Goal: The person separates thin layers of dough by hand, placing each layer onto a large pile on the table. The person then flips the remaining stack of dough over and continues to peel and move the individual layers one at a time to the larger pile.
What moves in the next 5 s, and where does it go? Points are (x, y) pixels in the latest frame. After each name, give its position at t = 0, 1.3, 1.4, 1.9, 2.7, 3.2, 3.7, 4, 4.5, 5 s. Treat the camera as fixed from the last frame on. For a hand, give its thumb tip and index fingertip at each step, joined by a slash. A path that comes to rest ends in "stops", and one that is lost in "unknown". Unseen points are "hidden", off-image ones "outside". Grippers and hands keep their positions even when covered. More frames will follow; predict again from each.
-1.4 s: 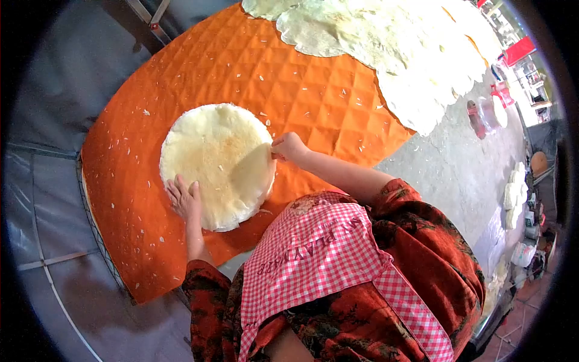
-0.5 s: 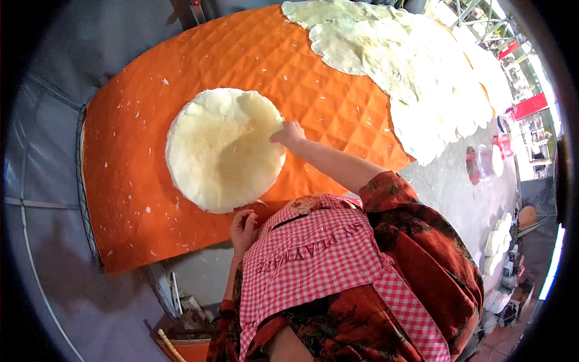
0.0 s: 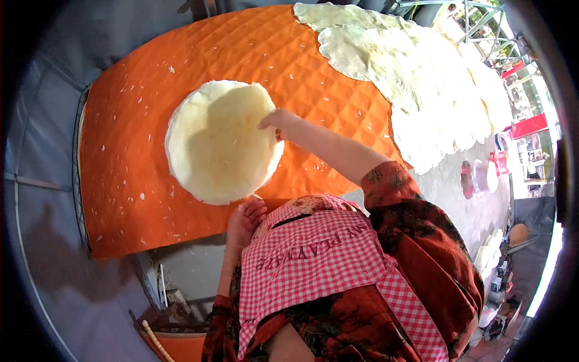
left hand: (239, 205)/(254, 201) (198, 188)/(191, 178) (200, 187)/(193, 178) (204, 187)/(194, 183) (165, 160)/(155, 153) (180, 160)/(160, 151) (170, 178)/(172, 178) (163, 172)/(166, 170) (164, 172)/(168, 169) (162, 169)/(168, 165)
right hand: (257, 125)/(259, 121) (264, 128)/(264, 117) (265, 128)/(264, 118) (267, 123)/(269, 121) (241, 119)/(244, 97) (185, 111)/(187, 97) (174, 123)/(173, 106) (180, 183)/(180, 158) (175, 174)/(183, 152) (177, 172)/(179, 154)

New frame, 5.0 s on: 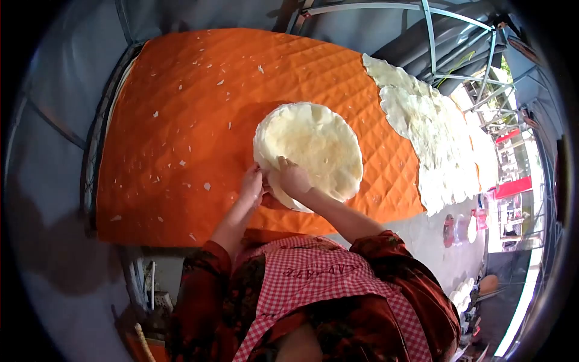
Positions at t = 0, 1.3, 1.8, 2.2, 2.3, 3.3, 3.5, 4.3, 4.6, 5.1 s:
left hand: (264, 166)/(268, 163) (270, 161)/(270, 155) (270, 161)/(268, 156) (265, 154)/(269, 153) (278, 158)/(270, 152) (279, 174)/(274, 163) (280, 175)/(273, 165) (293, 143)/(294, 121) stops
right hand: (278, 173)/(282, 157) (270, 163)/(283, 160) (277, 164)/(281, 162) (281, 172)/(286, 172) (294, 197)/(299, 203) (345, 188)/(346, 183) (347, 184)/(349, 178) (341, 159)/(351, 146) (324, 128)/(328, 108) (361, 119)/(364, 121)

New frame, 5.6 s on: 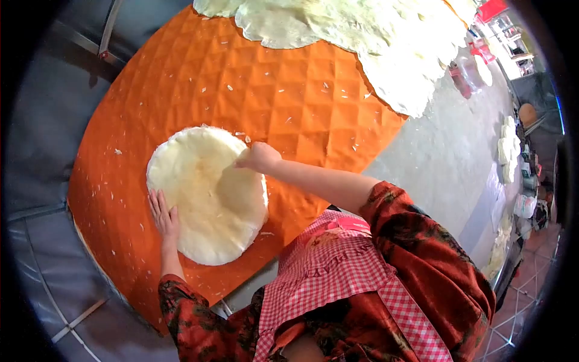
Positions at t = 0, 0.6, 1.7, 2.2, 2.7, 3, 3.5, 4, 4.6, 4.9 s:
thin dough sheet with an orange spot: (279, 22) (279, 22) (294, 9) (362, 17) (304, 92) (298, 119) (288, 127) stops
left hand: (174, 206)/(160, 190) (173, 212)/(156, 200) (398, 108)/(394, 106) (384, 70)/(377, 67) (318, 196)/(315, 158) (330, 169)/(322, 168) (302, 194)/(299, 196) (319, 189)/(302, 199) (371, 147)/(362, 146) (412, 120)/(411, 120)
right hand: (235, 168)/(254, 159) (230, 169)/(230, 152) (329, 8)/(332, 9) outside (363, 135)/(352, 131) (344, 65)/(342, 55) (334, 66)/(331, 67) (330, 71)/(323, 54) (388, 26)/(392, 19) (381, 18)/(385, 20)

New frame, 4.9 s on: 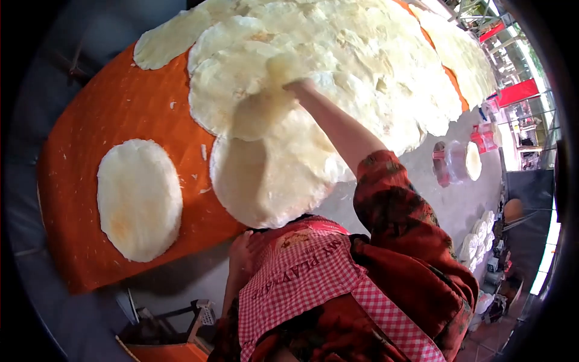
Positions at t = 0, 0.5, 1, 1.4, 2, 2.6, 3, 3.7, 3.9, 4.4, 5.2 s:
round pale thin dough sheet: (249, 100) (263, 157) (272, 163) (323, 112) stops
round whitish thin dough sheet: (269, 176) (269, 176) (275, 170) (323, 117) (323, 124) (323, 124) (323, 124) (323, 124) (323, 124) (323, 124) hidden
thin dough sheet with a browned center: (231, 43) (231, 43) (231, 43) (231, 43) (239, 62) (162, 20) (240, 53) (242, 69) (240, 66) (143, 45) (236, 152)
left hand: (244, 234)/(250, 231) (244, 231)/(260, 217) (265, 220)/(259, 210) (295, 173)/(292, 166) (208, 133)/(198, 130) (205, 132)/(197, 129) (204, 133)/(196, 130) (205, 134)/(197, 130) (204, 135)/(197, 132) (165, 142)/(182, 134) (195, 113)/(199, 120)
right hand: (282, 86)/(289, 89) (320, 146)/(322, 145) (311, 136)/(313, 128) (384, 104)/(381, 96) (278, 48)/(285, 48) outside (272, 43)/(270, 46) (282, 44)/(291, 40) (271, 37)/(272, 36) (171, 41)/(164, 41) (288, 172)/(283, 170)

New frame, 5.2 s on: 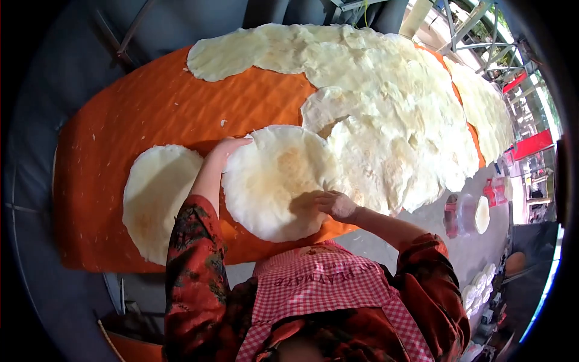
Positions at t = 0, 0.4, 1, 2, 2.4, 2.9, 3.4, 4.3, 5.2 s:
thin dough sheet with a browned center: (279, 183) (280, 183) (284, 182) (171, 177) (168, 204) (166, 207) (152, 198) (165, 207) (166, 201)
left hand: (251, 139)/(251, 145) (248, 144)/(252, 138) (238, 160)/(233, 155) (109, 165)/(106, 162) (132, 218)/(125, 205) (127, 223)/(119, 212) (147, 257)/(145, 254) (143, 262)/(153, 254) (156, 247)/(137, 244)
right hand: (326, 211)/(322, 209) (324, 212)/(320, 208) (344, 184)/(353, 177) (231, 113)/(231, 97) (198, 186)/(199, 178) (192, 187)/(194, 180) (135, 136)/(127, 116) (191, 224)/(183, 222) (211, 219)/(187, 201)

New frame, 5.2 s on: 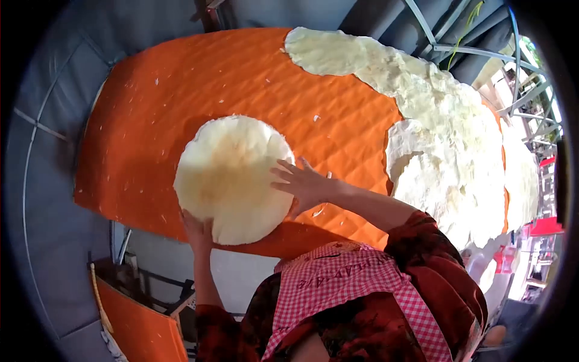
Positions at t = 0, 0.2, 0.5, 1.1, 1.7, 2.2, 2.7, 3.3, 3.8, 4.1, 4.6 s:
round cream thin dough sheet: (324, 52) (324, 52) (324, 52) (333, 48) (368, 67) (438, 172) (420, 199) (417, 197) (408, 198) (406, 197) (404, 179)
left hand: (208, 220)/(185, 209) (217, 198)/(194, 183) (334, 153)/(329, 147) (333, 142)/(327, 137) (332, 143)/(327, 138) (336, 144)/(331, 140) (394, 236)/(391, 235) (423, 225)/(413, 213) (389, 234)/(391, 226) (394, 239)/(393, 230) (391, 233)/(380, 221)
right hand: (295, 211)/(274, 185) (271, 171)/(269, 142) (316, 109)/(317, 101) (368, 53)/(368, 54) (401, 69)/(402, 70) (473, 198)/(474, 193) (451, 222)/(458, 220) (450, 220)/(449, 223) (429, 249)/(431, 238) (414, 243)/(413, 234) (426, 207)/(424, 204)

